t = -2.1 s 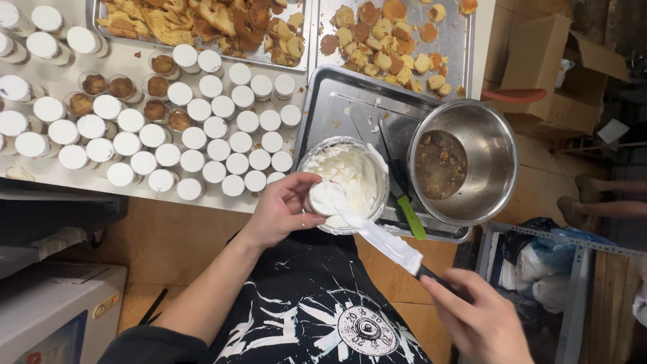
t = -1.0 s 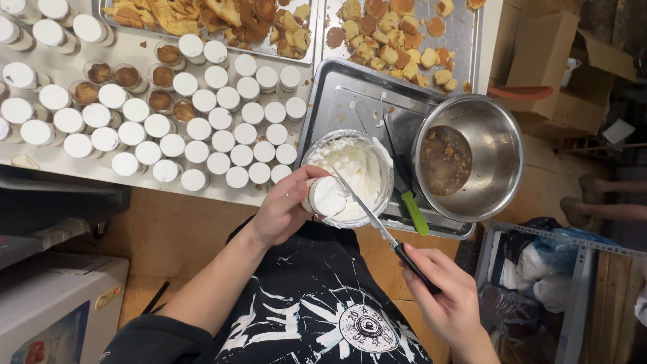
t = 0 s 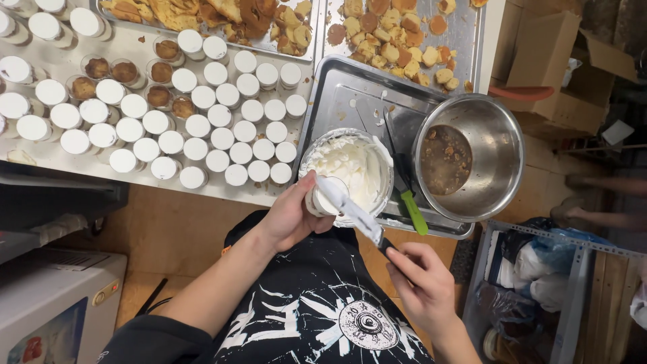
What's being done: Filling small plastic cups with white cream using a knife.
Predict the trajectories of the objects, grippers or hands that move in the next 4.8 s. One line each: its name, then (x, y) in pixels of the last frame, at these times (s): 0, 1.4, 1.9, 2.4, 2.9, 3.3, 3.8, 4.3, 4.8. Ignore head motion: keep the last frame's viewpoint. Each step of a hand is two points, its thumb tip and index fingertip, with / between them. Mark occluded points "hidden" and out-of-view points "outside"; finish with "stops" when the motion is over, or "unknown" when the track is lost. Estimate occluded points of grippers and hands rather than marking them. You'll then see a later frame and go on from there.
long knife with black handle: (366, 224) (374, 222) (397, 240) (348, 223) (386, 219) (392, 264) (423, 217) (324, 163) (318, 154)
small clear plastic cup of cake and cream: (327, 197) (308, 181) (321, 197) (317, 199) (313, 196) (314, 199) (326, 213) (194, 188) (99, 51)
left hand: (311, 171)/(335, 186) (288, 167)/(306, 165) (310, 169)/(328, 182) (308, 169)/(323, 193) (298, 171)/(315, 182) (301, 175)/(316, 186) (306, 225)/(329, 199) (212, 200)/(200, 173) (114, 65)/(92, 43)
right hand: (392, 268)/(393, 249) (385, 254)/(383, 237) (405, 269)/(406, 245) (377, 261)/(372, 240) (408, 249)/(399, 237) (408, 290)/(399, 287) (436, 248)/(423, 239) (345, 194)/(331, 192) (322, 195)/(312, 188)

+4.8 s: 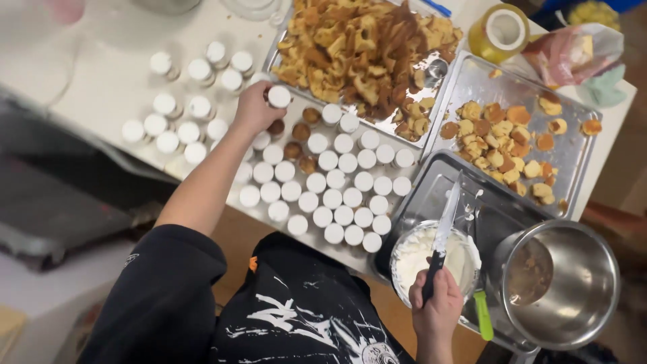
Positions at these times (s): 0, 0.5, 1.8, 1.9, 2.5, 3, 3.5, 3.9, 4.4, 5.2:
long knife with black handle: (444, 233) (448, 237) (546, 313) (494, 307) (489, 245) (479, 284) (468, 297) (505, 283) (495, 299) (499, 310)
small clear plastic cup of cake and cream: (278, 98) (303, 99) stops
small clear plastic cup of cake and cream: (311, 116) (311, 116) (347, 171) (359, 212) (367, 295) (396, 287) (398, 274) (469, 295) (479, 304) (464, 281)
left hand: (285, 111)/(275, 90) (277, 75)/(271, 50) (343, 180)/(349, 153) (359, 225)/(366, 194) (382, 312)/(371, 278) (412, 304)/(404, 271) (410, 286)/(405, 260) (479, 318)/(474, 279) (488, 328)/(482, 288) (478, 303)/(468, 264)
right hand: (442, 272)/(429, 261) (442, 276)/(430, 264) (535, 353)/(524, 341) (515, 347)/(508, 336) (519, 260)/(506, 244) (496, 299)/(490, 284) (497, 319)/(479, 308) (512, 338)/(506, 312) (500, 344)/(513, 330) (514, 357)/(524, 342)

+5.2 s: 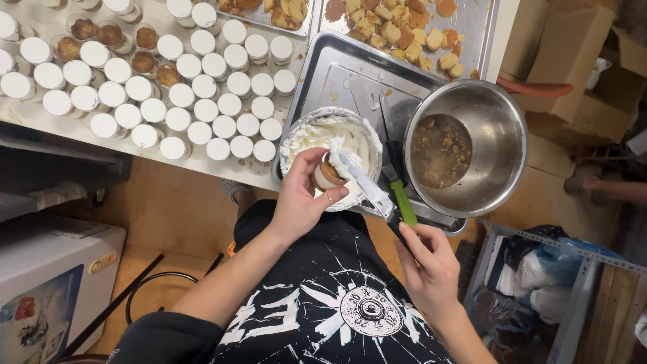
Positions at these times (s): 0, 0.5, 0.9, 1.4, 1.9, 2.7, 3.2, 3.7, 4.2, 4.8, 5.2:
long knife with black handle: (376, 197) (412, 190) (378, 202) (390, 212) (384, 209) (399, 229) (409, 242) (413, 244) (408, 251) (421, 242) (404, 245)
small clear plastic cup of cake and cream: (330, 173) (330, 167) (332, 162) (320, 148) (332, 186) (339, 191) (337, 208) (340, 208) (340, 211) (338, 200) (336, 190)
left hand: (345, 193)/(328, 152) (341, 190)/(326, 144) (344, 185)/(330, 142) (332, 173)/(321, 129) (321, 206)/(328, 172) (317, 191)/(345, 176) (312, 197)/(346, 191) (314, 203)/(346, 187) (314, 205)/(346, 190) (317, 208)/(338, 178) (322, 210)/(334, 168)
right hand: (398, 244)/(401, 223) (434, 252)/(441, 230) (397, 252)/(391, 226) (413, 258)/(418, 241) (420, 250)/(406, 225) (435, 275)/(440, 252) (448, 277)/(447, 260) (448, 283)/(450, 263) (449, 291)/(450, 271) (455, 287)/(459, 262) (452, 280)/(433, 260)

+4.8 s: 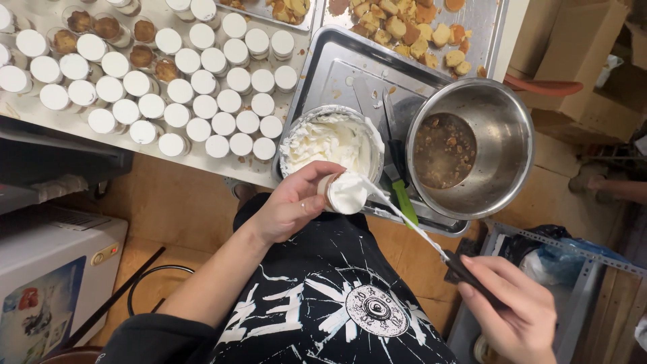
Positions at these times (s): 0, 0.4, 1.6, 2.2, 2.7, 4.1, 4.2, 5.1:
long knife with black handle: (427, 238) (409, 240) (382, 213) (380, 203) (383, 207) (393, 206) (394, 204) (364, 190)
small clear plastic cup of cake and cream: (343, 192) (341, 182) (327, 158) (335, 165) (339, 167) (330, 175) (330, 175) (330, 183)
left hand: (322, 200)/(344, 170) (327, 202)/(340, 160) (320, 179)/(318, 147) (337, 192)/(318, 159) (332, 193)/(325, 154) (309, 179)/(324, 159) (306, 173)/(329, 158) (307, 161)/(338, 165)
right hand: (461, 284)/(466, 258) (457, 277)/(438, 257) (406, 262)/(409, 241) (396, 249)/(401, 224) (406, 257)/(407, 230) (416, 259)/(413, 230) (422, 254)/(413, 226) (392, 238)/(394, 216)

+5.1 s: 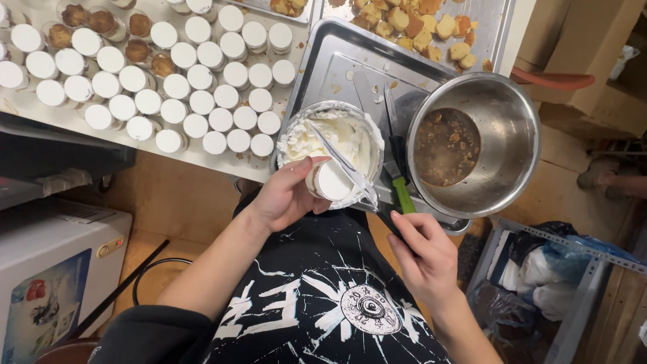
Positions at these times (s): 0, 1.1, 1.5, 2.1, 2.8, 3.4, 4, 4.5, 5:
long knife with black handle: (364, 187) (383, 204) (368, 200) (343, 199) (366, 187) (329, 237) (390, 174) (376, 222) (383, 193)
small clear plastic cup of cake and cream: (330, 180) (287, 142) (308, 164) (314, 158) (307, 173) (323, 181) (329, 169) (301, 161) (339, 190)
left hand: (307, 157)/(338, 161) (258, 134)/(297, 134) (281, 159)/(308, 143) (295, 159)/(311, 137) (282, 157)/(311, 152) (296, 160)/(326, 162) (314, 188)/(314, 150) (304, 187)/(292, 140) (305, 175)/(332, 165)
right hand: (392, 237)/(395, 214) (400, 253)/(404, 234) (382, 238)/(386, 210) (371, 246)/(372, 222) (392, 233)/(389, 204) (369, 267)/(360, 245) (405, 224)/(403, 195) (391, 252)/(387, 241) (413, 240)/(406, 213)

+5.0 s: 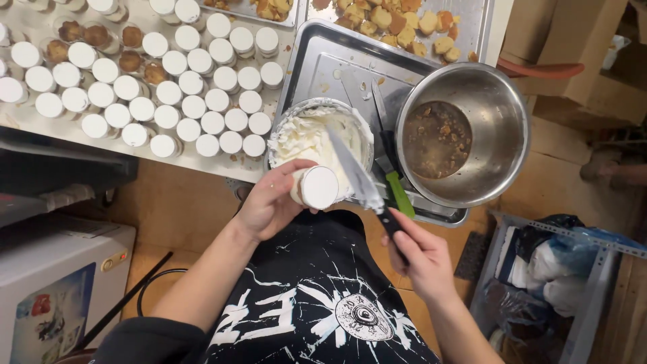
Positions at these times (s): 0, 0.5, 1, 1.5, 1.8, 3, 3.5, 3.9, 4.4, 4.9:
long knife with black handle: (370, 192) (357, 198) (333, 203) (366, 187) (362, 174) (310, 108) (321, 127) (331, 132) (380, 190) (377, 181)
small clear plastic cup of cake and cream: (315, 187) (307, 191) (292, 208) (300, 198) (248, 201) (7, 107) (7, 107) (7, 107) hidden hidden
small clear plastic cup of cake and cream: (58, 52) (58, 52) (58, 52) (58, 52) (58, 52) (58, 52) (74, 41) (65, 37) (54, 74) (245, 189)
left hand: (287, 176)/(316, 167) (290, 164)/(311, 172) (298, 180)/(310, 205) (291, 172)/(309, 192) (261, 216)/(277, 181) (90, 142)/(68, 128) (67, 43)/(54, 39) (74, 50)/(48, 40) (74, 84)/(31, 63) (259, 199)/(234, 172)
right hand: (402, 237)/(394, 211) (386, 243)/(378, 213) (374, 241)/(365, 214) (392, 235)/(382, 208) (387, 216)/(376, 192) (319, 165)/(320, 142) (319, 184)/(325, 160) (328, 188)/(337, 164) (413, 222)/(409, 203) (391, 186)/(388, 175)

